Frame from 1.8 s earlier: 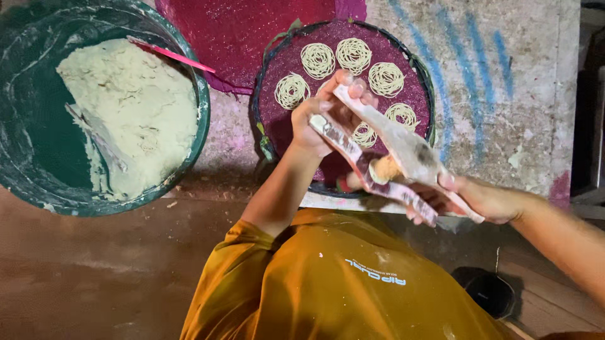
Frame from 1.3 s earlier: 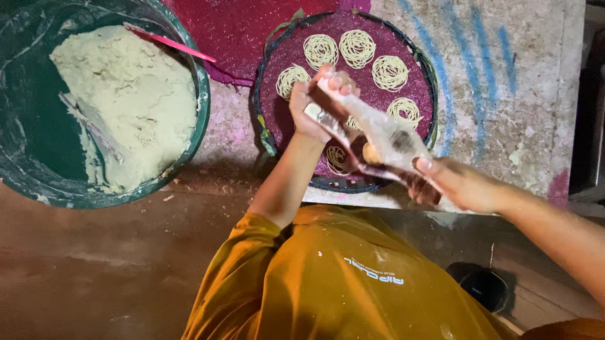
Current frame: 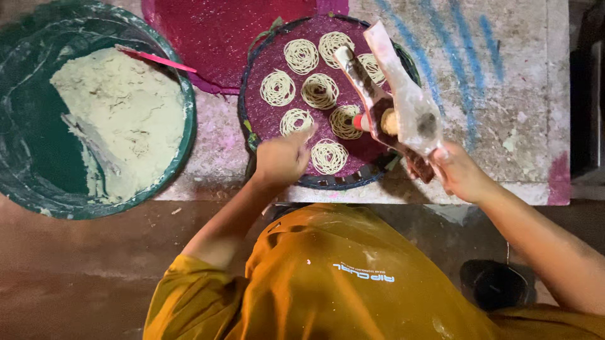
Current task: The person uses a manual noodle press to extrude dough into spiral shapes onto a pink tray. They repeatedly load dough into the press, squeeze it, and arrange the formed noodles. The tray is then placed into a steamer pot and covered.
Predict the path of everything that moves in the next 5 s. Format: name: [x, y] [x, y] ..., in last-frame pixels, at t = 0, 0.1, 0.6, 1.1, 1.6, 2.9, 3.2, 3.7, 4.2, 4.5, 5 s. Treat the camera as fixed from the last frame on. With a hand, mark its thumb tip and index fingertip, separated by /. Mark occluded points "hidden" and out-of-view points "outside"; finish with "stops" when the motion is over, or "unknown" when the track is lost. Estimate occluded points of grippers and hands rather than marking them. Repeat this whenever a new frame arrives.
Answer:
wooden noodle press: [397, 115] [395, 128] [421, 132] [484, 133] [504, 138] [430, 116] [359, 133] [344, 111] [340, 96] [342, 95] [344, 78]
dark red mesh mat: [225, 33] [225, 33] [225, 33] [225, 33] outside [326, 85] stops
left hand: [307, 148]/[317, 121] [324, 113]/[340, 84] [342, 42]/[384, 48] [226, 65]/[228, 34] outside [345, 122]/[341, 79] [265, 63]/[307, 50] [257, 56]/[272, 65] [253, 41]/[269, 46] [297, 89]/[301, 73] [284, 114]/[286, 84]
right hand: [435, 143]/[410, 155] [448, 161]/[410, 169] [472, 151]/[444, 172] [499, 186]/[434, 152] [505, 188]/[460, 148] [458, 166]/[413, 148] [409, 139]/[389, 169] [378, 126]/[390, 150] [379, 113]/[385, 127] [374, 114]/[377, 129] [379, 97]/[372, 115]

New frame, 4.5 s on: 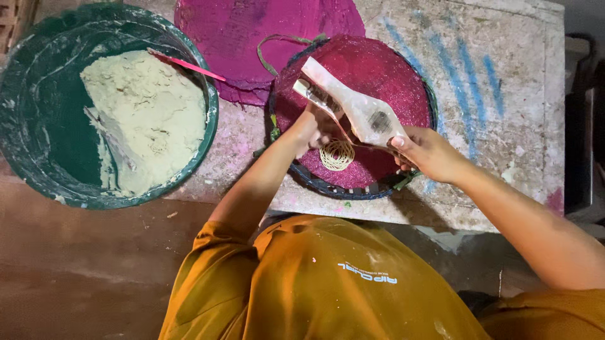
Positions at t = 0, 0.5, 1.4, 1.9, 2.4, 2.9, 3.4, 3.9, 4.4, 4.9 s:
wooden noodle press: [364, 118] [367, 103] [322, 94] [329, 86] [352, 71] [312, 64] [312, 64] [324, 46] [330, 18] [150, 269]
left hand: [319, 108]/[323, 94] [310, 130]/[317, 104] [241, 39]/[261, 56] [269, 51]/[294, 60] [293, 102]/[293, 80] [229, 14]/[254, 31] [233, 17]/[255, 30] [283, 30]/[313, 51] [291, 77]/[287, 33] [230, 254]/[227, 247]
right hand: [393, 138]/[393, 152] [399, 123]/[389, 139] [352, 102]/[359, 127] [358, 101]/[367, 119] [379, 90]/[376, 107] [339, 73]/[353, 94] [341, 69]/[356, 95] [353, 60]/[366, 79] [351, 56]/[354, 49] [229, 264]/[204, 187]

